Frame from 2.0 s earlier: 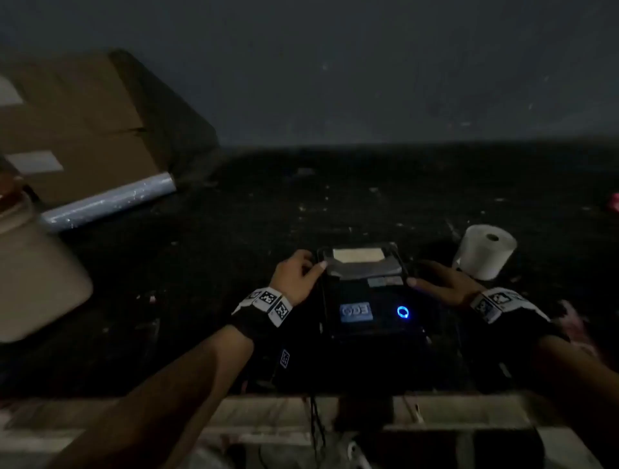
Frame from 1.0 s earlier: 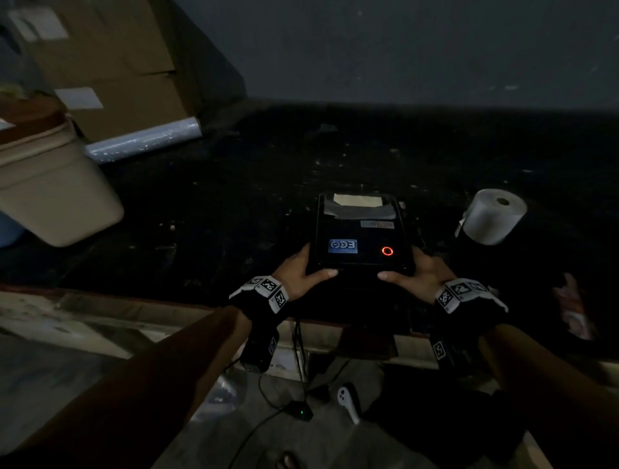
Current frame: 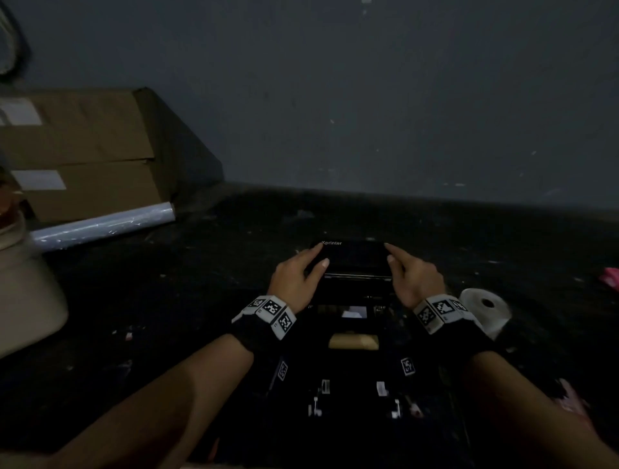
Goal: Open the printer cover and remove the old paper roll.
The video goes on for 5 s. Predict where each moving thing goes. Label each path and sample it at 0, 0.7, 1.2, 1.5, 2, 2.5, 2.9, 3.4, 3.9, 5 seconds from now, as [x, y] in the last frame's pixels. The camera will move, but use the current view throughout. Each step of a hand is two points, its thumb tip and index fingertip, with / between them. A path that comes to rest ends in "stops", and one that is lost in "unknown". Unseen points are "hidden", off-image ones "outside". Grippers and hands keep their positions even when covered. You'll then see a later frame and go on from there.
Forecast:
empty brown cardboard core: [353, 341] [353, 341] [355, 339] [376, 330] [389, 344] [473, 354] [481, 372] [482, 356] [525, 352] hidden
black roll holder spindle: [325, 341] [325, 341] [327, 337] [356, 307] [361, 334] [439, 345] [447, 366] [447, 357] [447, 347] [526, 358]
black spindle end disc: [382, 342] [382, 342] [384, 340] [398, 349] [419, 341] [530, 368] [520, 379] hidden hidden hidden
left hand: [325, 262]/[321, 242] [329, 315]/[320, 307] [327, 329]/[325, 317] [357, 288]/[356, 289] [352, 311]/[347, 318] [431, 329]/[427, 340] [439, 351]/[437, 365] [435, 346]/[443, 357] [411, 340]/[421, 354] [502, 350]/[500, 358]
right hand: [390, 255]/[385, 243] [397, 305]/[401, 297] [386, 346]/[380, 327] [400, 323]/[394, 300] [428, 309]/[412, 318] [546, 342]/[531, 354] [519, 359]/[514, 373] [483, 360]/[477, 357] [528, 347]/[517, 349] [516, 369]/[504, 336]

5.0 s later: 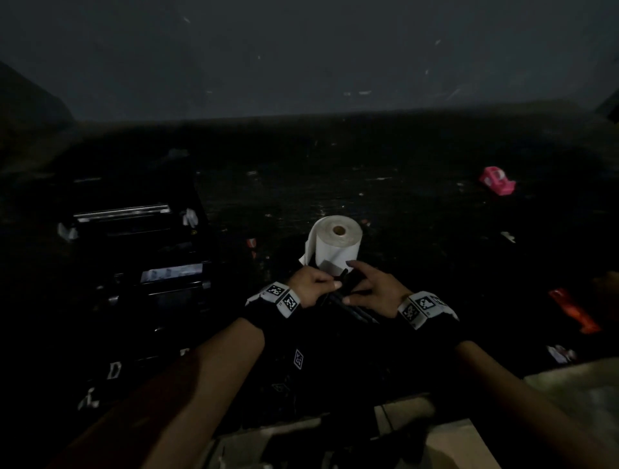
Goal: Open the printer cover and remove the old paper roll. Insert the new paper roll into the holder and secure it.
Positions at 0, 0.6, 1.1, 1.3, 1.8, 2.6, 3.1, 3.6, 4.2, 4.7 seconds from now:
white paper roll: [336, 244] [336, 244] [336, 245] [337, 243] [333, 246] [326, 235] [322, 251] [300, 261] stops
black roll holder spindle: [346, 290] [405, 285] hidden hidden hidden hidden hidden hidden hidden hidden
small white paper scrap: hidden hidden hidden hidden hidden [326, 232] [326, 247] [348, 251] [347, 270] [345, 270]
left hand: [336, 282]/[337, 290] [334, 259]/[335, 262] [317, 248]/[309, 242] [320, 247]/[323, 249] [320, 266]/[323, 254] [317, 226]/[306, 213] [318, 238]/[304, 223] [299, 250]/[280, 235] [296, 255]/[279, 236] [296, 256]/[278, 236]
right hand: [344, 301]/[345, 265] [406, 283]/[415, 280] [389, 245]/[405, 237] [343, 225]/[358, 217] [313, 238]/[337, 215] [345, 211]/[334, 219] [330, 235]/[329, 234] [356, 249]/[354, 249] [346, 262]/[354, 263] [403, 265]/[406, 260]

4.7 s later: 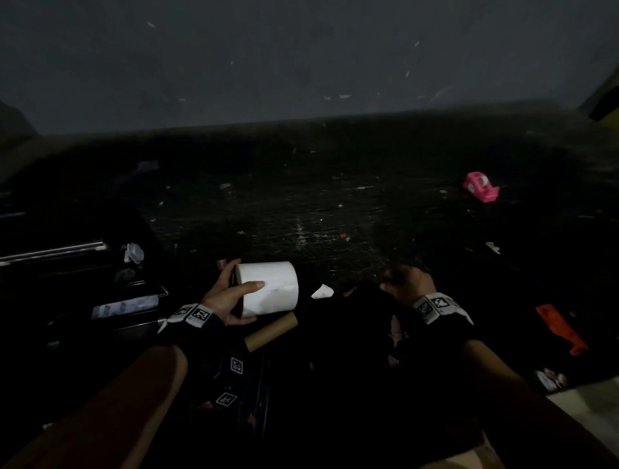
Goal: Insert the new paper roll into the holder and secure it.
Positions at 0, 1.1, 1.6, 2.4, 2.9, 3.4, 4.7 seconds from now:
white paper roll: [268, 288] [276, 290] [264, 261] [198, 225] [163, 239] [225, 296] [406, 314]
black roll holder spindle: hidden [373, 304] [373, 271] [321, 196] [289, 225] [287, 304] hidden
left hand: [265, 283]/[246, 259] [275, 287]/[255, 262] [260, 261]/[240, 236] [174, 224]/[163, 189] [116, 239]/[138, 188] [191, 288]/[191, 235] [332, 333]/[319, 319]
right hand: [381, 287]/[386, 279] [379, 299]/[378, 297] [400, 250]/[402, 243] [369, 182]/[382, 166] [324, 224]/[349, 191] [264, 259]/[275, 249] [419, 296]/[415, 292]

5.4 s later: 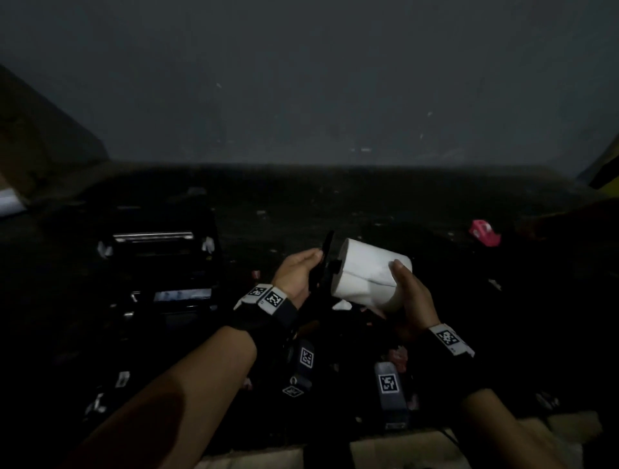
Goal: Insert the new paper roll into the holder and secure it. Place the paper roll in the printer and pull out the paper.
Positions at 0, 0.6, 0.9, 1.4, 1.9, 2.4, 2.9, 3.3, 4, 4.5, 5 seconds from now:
white paper roll: [372, 276] [292, 250] [250, 250] [159, 264] [131, 286] [157, 294] [164, 305] [168, 317] [169, 325] [159, 325] [163, 326]
black roll holder spindle: [336, 266] [290, 263] [261, 262] [203, 258] [171, 274] [196, 286] [200, 299] [202, 314] [202, 321] hidden hidden
black spindle end disc: [326, 263] [254, 240] [208, 243] [111, 264] [80, 298] [112, 299] [123, 311] [133, 319] [134, 327] hidden hidden
left hand: [321, 254]/[333, 254] [247, 220]/[267, 225] [204, 228]/[227, 231] [124, 259]/[143, 252] [95, 305]/[113, 277] [128, 314]/[130, 270] [137, 319]/[143, 297] [139, 334]/[143, 305] [140, 342]/[141, 309] [140, 332]/[130, 322] [140, 347]/[130, 353]
right hand: [387, 260]/[382, 265] [306, 232]/[316, 230] [257, 235]/[279, 227] [164, 250]/[199, 229] [175, 265]/[169, 259] [204, 284]/[200, 284] [203, 300]/[209, 293] [208, 319]/[213, 310] [205, 325]/[206, 315] [177, 335]/[190, 341] [180, 346]/[185, 352]

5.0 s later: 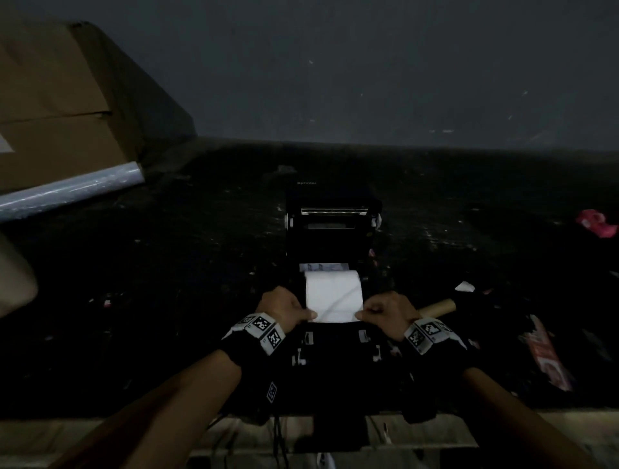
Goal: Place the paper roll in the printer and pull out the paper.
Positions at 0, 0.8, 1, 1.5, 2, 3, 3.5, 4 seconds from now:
left hand: [317, 311]/[302, 316] [314, 325]/[304, 324] [313, 327]/[303, 323] [314, 330]/[299, 319] [314, 330]/[298, 323] [313, 346]/[316, 345] [312, 351]/[314, 353] [321, 380]/[318, 362]
right hand: [354, 314]/[360, 319] [355, 325]/[361, 329] [354, 320]/[358, 329] [354, 324]/[358, 332] [330, 341]/[328, 331] [328, 347]/[323, 347] [335, 354]/[334, 353] [360, 369]/[360, 368]

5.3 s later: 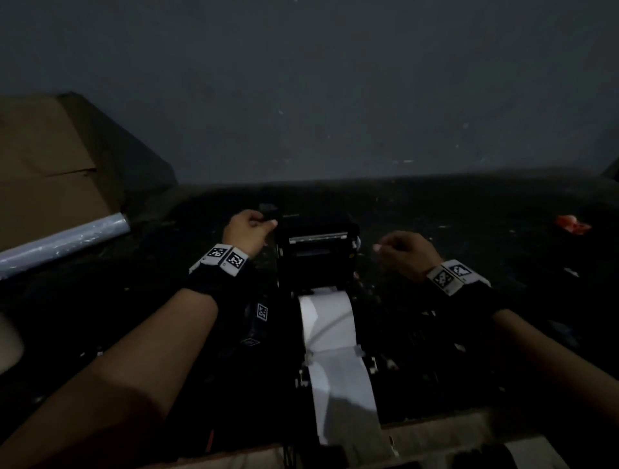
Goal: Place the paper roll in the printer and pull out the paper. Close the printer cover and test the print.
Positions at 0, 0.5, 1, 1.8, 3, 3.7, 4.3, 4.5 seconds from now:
black printer cover: [318, 244] [314, 242] [330, 280] [333, 323] stops
left hand: [277, 223]/[266, 220] [289, 219]/[279, 219] [305, 281]/[297, 277] [325, 368]/[301, 326] [318, 365]/[293, 329] [318, 364]/[294, 329] [319, 363]/[296, 330] [319, 364]/[305, 353]
right hand: [372, 249]/[375, 250] [341, 215]/[346, 214] [357, 276]/[369, 255] [363, 352]/[381, 323] [367, 353]/[378, 327] [365, 351]/[376, 327] [363, 354]/[371, 330] [357, 386]/[364, 349]

